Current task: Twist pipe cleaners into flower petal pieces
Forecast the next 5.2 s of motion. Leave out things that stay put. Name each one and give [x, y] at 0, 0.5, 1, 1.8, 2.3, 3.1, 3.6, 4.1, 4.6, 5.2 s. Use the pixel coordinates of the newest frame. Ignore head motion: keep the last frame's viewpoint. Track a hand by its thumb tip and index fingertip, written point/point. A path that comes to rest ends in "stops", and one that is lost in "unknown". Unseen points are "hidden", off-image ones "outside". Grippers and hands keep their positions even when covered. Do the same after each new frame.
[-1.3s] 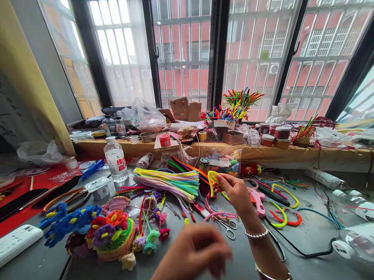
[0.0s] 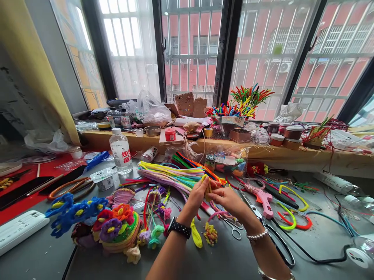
yellow pipe cleaner with long stem: [207, 182] [217, 194] [222, 190] [221, 184] [223, 184] [221, 181] [221, 180] [222, 179] [222, 194] [214, 184]
left hand: [210, 176]/[217, 185] [228, 200]/[224, 207] [224, 190]/[228, 202] [222, 189]/[219, 200] [226, 189]/[223, 201] [224, 188]/[220, 201] [224, 188]/[220, 202] [223, 188]/[223, 202] [224, 197]/[228, 202] [217, 185]/[220, 184]
right hand: [208, 193]/[211, 203] [216, 187]/[215, 191] [221, 181]/[222, 190] [227, 177]/[218, 181] [228, 178]/[218, 180] [229, 176]/[221, 184] [228, 176]/[220, 184] [228, 175]/[222, 182] [226, 176]/[220, 186] [219, 180]/[213, 181]

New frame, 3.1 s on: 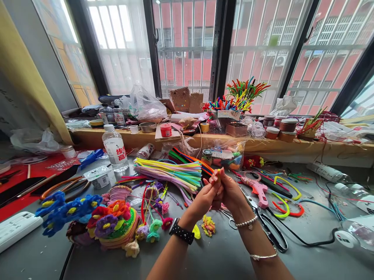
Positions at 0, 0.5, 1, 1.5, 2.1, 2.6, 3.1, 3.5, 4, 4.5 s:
yellow pipe cleaner with long stem: [217, 174] [217, 173] [217, 173] [218, 187] [210, 178] [203, 174] [207, 172] [207, 171] [219, 180] [220, 179]
left hand: [220, 181]/[216, 194] [220, 181]/[216, 194] [219, 181]/[219, 194] [220, 189]/[224, 194] [213, 179]/[216, 178] [205, 173]/[206, 172] [210, 177]/[213, 173] [209, 176]/[210, 171] [218, 186]/[218, 183] [220, 185]/[222, 175]
right hand: [225, 169]/[217, 177] [224, 169]/[216, 177] [224, 168]/[217, 175] [221, 169]/[216, 179] [215, 173]/[209, 174] [212, 180]/[211, 186] [211, 183]/[211, 190] [208, 184]/[213, 193] [218, 172]/[219, 181] [222, 167]/[222, 176]

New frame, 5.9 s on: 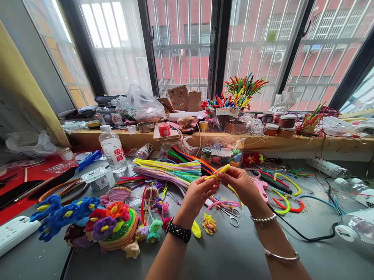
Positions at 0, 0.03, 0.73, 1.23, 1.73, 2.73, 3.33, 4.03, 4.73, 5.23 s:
yellow pipe cleaner with long stem: [219, 173] [219, 173] [218, 172] [217, 169] [217, 174] [216, 178] [212, 176] [205, 171] [203, 170] [202, 172]
left hand: [215, 179]/[217, 179] [216, 179]/[217, 179] [210, 177]/[211, 178] [216, 179]/[216, 180] [215, 178]/[216, 178] [209, 181]/[209, 184] [210, 181]/[210, 185] [205, 174]/[205, 172] [203, 173]/[203, 173] [203, 176]/[210, 174]
right hand: [218, 175]/[217, 177] [218, 175]/[217, 177] [219, 171]/[217, 171] [219, 168]/[219, 167] [221, 168]/[219, 168] [212, 176]/[213, 182] [211, 175]/[210, 178] [211, 175]/[208, 171] [209, 174]/[206, 175] [207, 179]/[205, 188]

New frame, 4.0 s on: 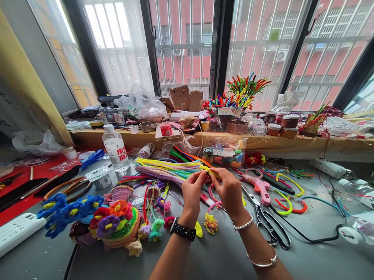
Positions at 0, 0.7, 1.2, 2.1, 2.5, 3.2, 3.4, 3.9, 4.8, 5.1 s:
yellow pipe cleaner with long stem: [207, 170] [205, 170] [204, 172] [201, 174] [200, 170] [201, 173] [201, 170] [216, 178] stops
left hand: [207, 173]/[207, 172] [205, 173]/[205, 173] [205, 176]/[212, 174] [201, 173]/[205, 173] [201, 171]/[201, 171] [200, 171]/[201, 173] [201, 170]/[202, 171] [217, 183]/[216, 183] [217, 183]/[212, 187] [216, 181]/[211, 185]
right hand: [213, 175]/[210, 170] [211, 174]/[208, 175] [209, 179]/[207, 188] [206, 180]/[200, 186] [203, 179]/[200, 180] [205, 180]/[200, 181] [206, 181]/[204, 178] [215, 177]/[217, 181] stops

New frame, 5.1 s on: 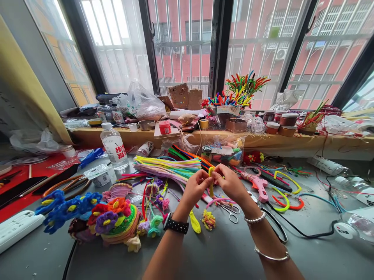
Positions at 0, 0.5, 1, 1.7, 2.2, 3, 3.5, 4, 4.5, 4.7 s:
left hand: [214, 179]/[208, 183] [213, 178]/[213, 181] [218, 184]/[218, 186] [217, 183]/[214, 186] [214, 184]/[210, 189] [212, 182]/[207, 189] [213, 182]/[210, 188] [214, 176]/[215, 184] stops
right hand: [213, 173]/[215, 178] [211, 169]/[214, 175] [216, 167]/[217, 170] [212, 173]/[215, 172] [209, 173]/[212, 174] [211, 175]/[213, 180] [213, 176]/[220, 185] [217, 171]/[220, 178] [217, 167]/[221, 180] [218, 167]/[221, 177]

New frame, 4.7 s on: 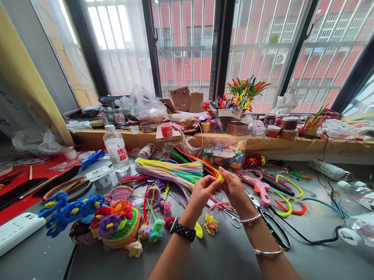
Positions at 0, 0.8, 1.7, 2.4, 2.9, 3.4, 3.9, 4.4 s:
yellow pipe cleaner with long stem: [220, 178] [221, 179] [219, 182] [221, 183] [225, 184] [227, 181] [228, 176] [207, 181]
yellow pipe cleaner petal: [199, 229] [199, 229] [199, 229] [199, 229] [199, 229] [197, 226] [200, 203] [207, 174]
left hand: [223, 181]/[220, 186] [221, 182]/[219, 187] [220, 186]/[218, 188] [219, 188]/[217, 191] [200, 208]/[204, 209] [191, 229]/[192, 225] [195, 206]/[196, 205] [208, 177]/[206, 178]
right hand: [221, 170]/[224, 180] [223, 168]/[225, 179] [220, 175]/[222, 185] [221, 176]/[226, 188] [227, 171]/[227, 180] [229, 168]/[227, 178] [231, 167]/[234, 167] [211, 174]/[210, 174]

